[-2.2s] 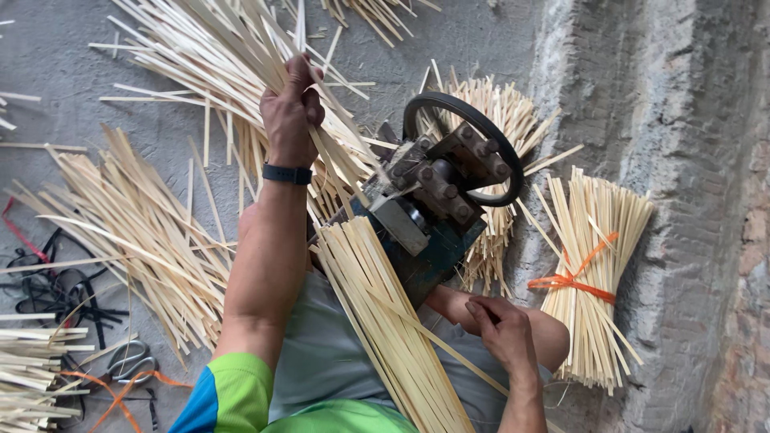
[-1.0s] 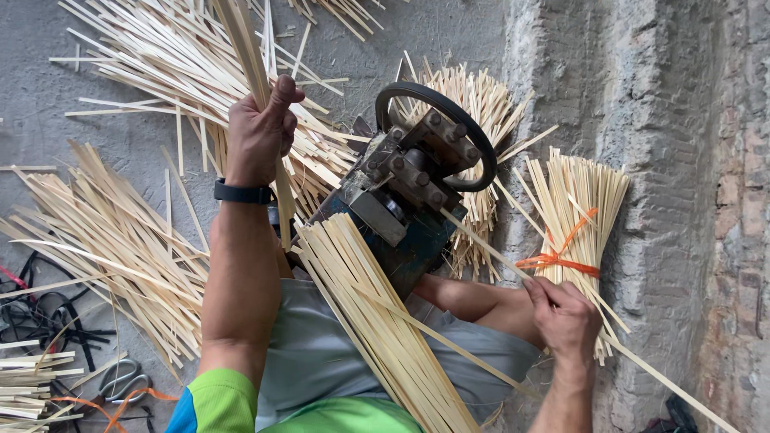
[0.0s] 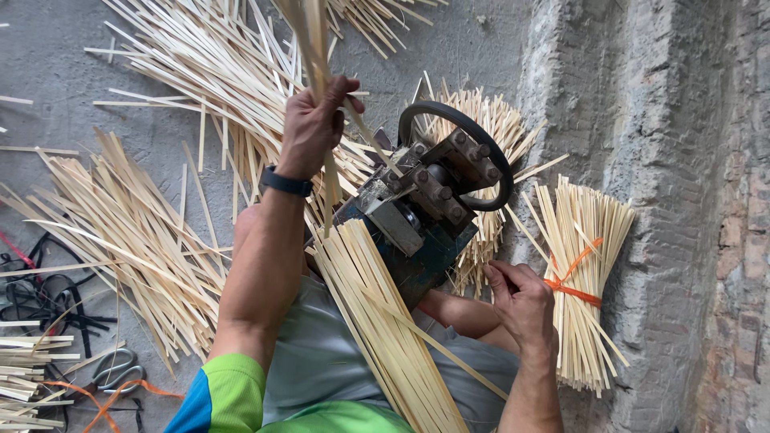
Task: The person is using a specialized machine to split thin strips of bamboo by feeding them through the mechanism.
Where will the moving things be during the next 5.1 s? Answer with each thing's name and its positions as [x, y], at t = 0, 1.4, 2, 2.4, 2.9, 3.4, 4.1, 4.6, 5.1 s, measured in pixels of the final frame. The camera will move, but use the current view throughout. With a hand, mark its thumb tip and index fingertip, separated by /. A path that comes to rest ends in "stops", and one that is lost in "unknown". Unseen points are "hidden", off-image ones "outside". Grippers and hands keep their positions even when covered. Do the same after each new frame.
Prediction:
handheld bunch of bamboo strips: [316, 60] [436, 152] [243, 169] [237, 163] [200, 134] [259, 110] [327, 85] [374, 41] [544, 129]
thin bamboo strip: [337, 94] [432, 191] [424, 212] [438, 212] hidden hidden hidden hidden hidden
thin bamboo strip: [448, 352] [448, 352] [448, 352] [448, 352] [475, 349] [560, 326] [426, 191] [386, 117] [589, 297]
left hand: [339, 84]/[357, 93] [334, 312]/[349, 303] [288, 279]/[293, 270] [274, 275]/[277, 280] [240, 169]/[258, 172] [300, 136]/[308, 147] [367, 111]/[368, 113] [410, 54]/[423, 53] [474, 180]/[467, 176]
right hand: [487, 270]/[491, 262] [426, 226]/[436, 204] [544, 193]/[562, 186] [611, 195]/[607, 188] [454, 339]/[455, 330] [552, 329]/[558, 319] [506, 287]/[514, 281] [520, 268]/[537, 247] [548, 279]/[556, 269]

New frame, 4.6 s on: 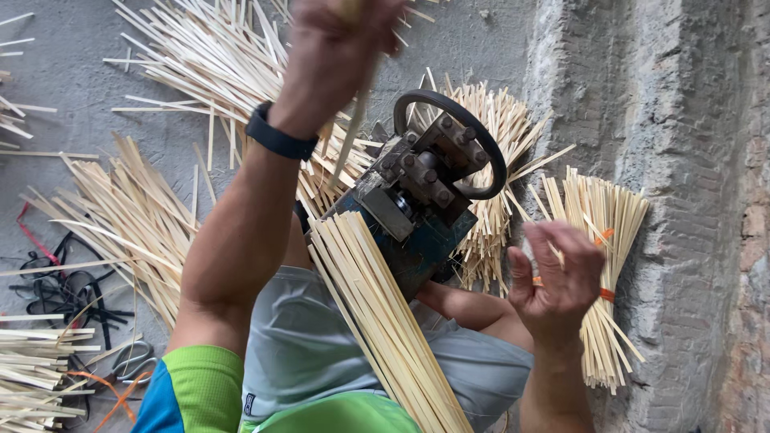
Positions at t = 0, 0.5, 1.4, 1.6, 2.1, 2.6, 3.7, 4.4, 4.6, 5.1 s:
handheld bunch of bamboo strips: [349, 12] [529, 100] [323, 73] [309, 67] [338, 75] [292, 75] [313, 78] [304, 3] [565, 76] [427, 42]
thin bamboo strip: [363, 90] [584, 281] [569, 298] [404, 156] [342, 86] hidden hidden hidden hidden hidden
thin bamboo strip: hidden hidden hidden hidden hidden hidden [480, 235] [348, 51] [428, 134] [587, 299]
left hand: [386, 25]/[400, 24] [460, 156]/[453, 154] [361, 96]/[362, 101] [333, 81]/[352, 98] [358, 88]/[374, 100] [311, 68]/[329, 76] [356, 93]/[359, 93] [347, 9]/[361, 5] [480, 175]/[482, 171] [408, 121]/[436, 109]
right hand: [510, 247]/[527, 226] [543, 261]/[552, 251] [506, 265]/[517, 261] [498, 263]/[506, 259] [420, 334]/[423, 325] [440, 334]/[444, 322] [503, 261]/[508, 261] [491, 234]/[503, 219] [507, 223]/[534, 196] [561, 274]/[567, 268]

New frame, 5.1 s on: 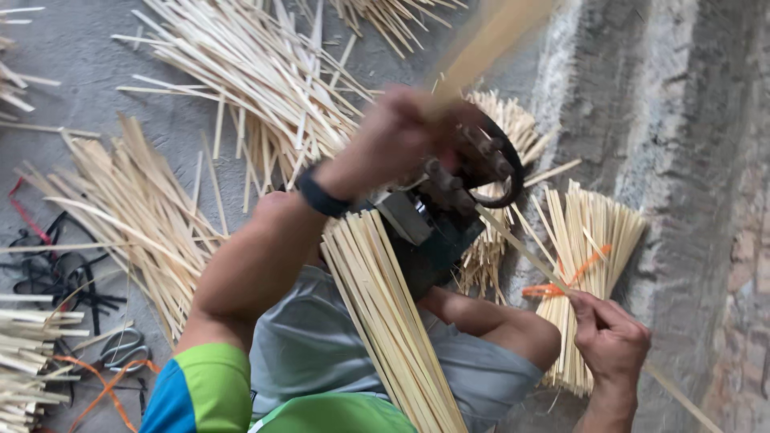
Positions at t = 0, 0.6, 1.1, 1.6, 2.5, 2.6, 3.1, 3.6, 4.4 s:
handheld bunch of bamboo strips: [475, 60] [362, 82] [357, 84] [313, 71] [357, 87] [357, 86] [369, 14] [619, 192] [355, 81]
thin bamboo strip: [596, 319] [438, 182] [384, 99] hidden hidden hidden hidden hidden hidden
thin bamboo strip: hidden hidden hidden [483, 328] [443, 191] [438, 185] [402, 69] [619, 298] [448, 194]
left hand: [446, 133]/[475, 125] [399, 113]/[401, 121] [388, 95]/[396, 103] [331, 61]/[349, 70] [398, 108]/[399, 114] [395, 107]/[399, 112] [407, 29]/[419, 27] [493, 256]/[478, 252] [393, 107]/[392, 114]
right hand: [571, 292]/[577, 287] [504, 264]/[509, 261] [425, 341]/[428, 336] [472, 321]/[476, 310] [511, 281]/[521, 271] [509, 282]/[518, 272] [511, 272]/[525, 251] [511, 287]/[524, 271] [504, 271]/[513, 265]

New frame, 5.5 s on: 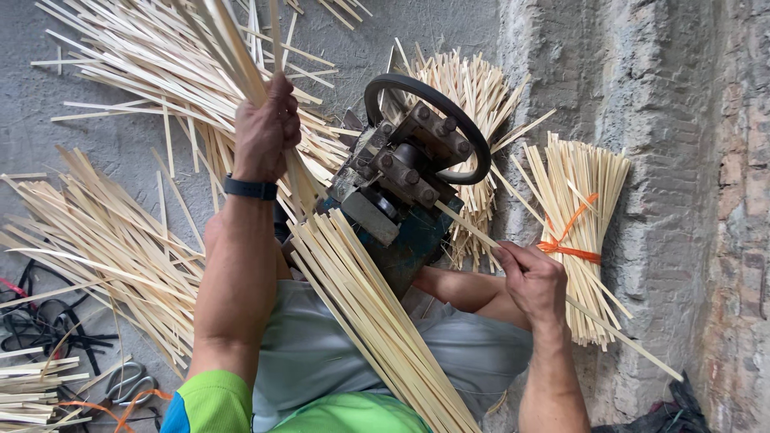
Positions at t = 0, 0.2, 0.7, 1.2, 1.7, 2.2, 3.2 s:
handheld bunch of bamboo strips: [247, 75] [287, 85] [256, 74] [233, 77] [280, 83] [296, 80] [273, 82]
thin bamboo strip: [541, 279] [450, 216] [301, 101] hidden hidden hidden hidden
thin bamboo strip: hidden hidden [420, 333] [549, 322] [495, 248] [327, 107] hidden
thin bamboo strip: hidden hidden hidden [446, 339] [446, 339] [446, 339] [580, 311]
left hand: [284, 81]/[292, 97] [332, 106]/[328, 114] [280, 76]/[304, 89] [266, 76]/[278, 92] [327, 102]/[331, 109] [328, 92]/[341, 105] [317, 92]/[322, 98]
right hand: [498, 250]/[502, 241] [485, 247]/[491, 239] [414, 335]/[416, 332] [509, 302]/[507, 291] [500, 254]/[507, 251] [448, 328]/[447, 314] [534, 278]/[536, 276]

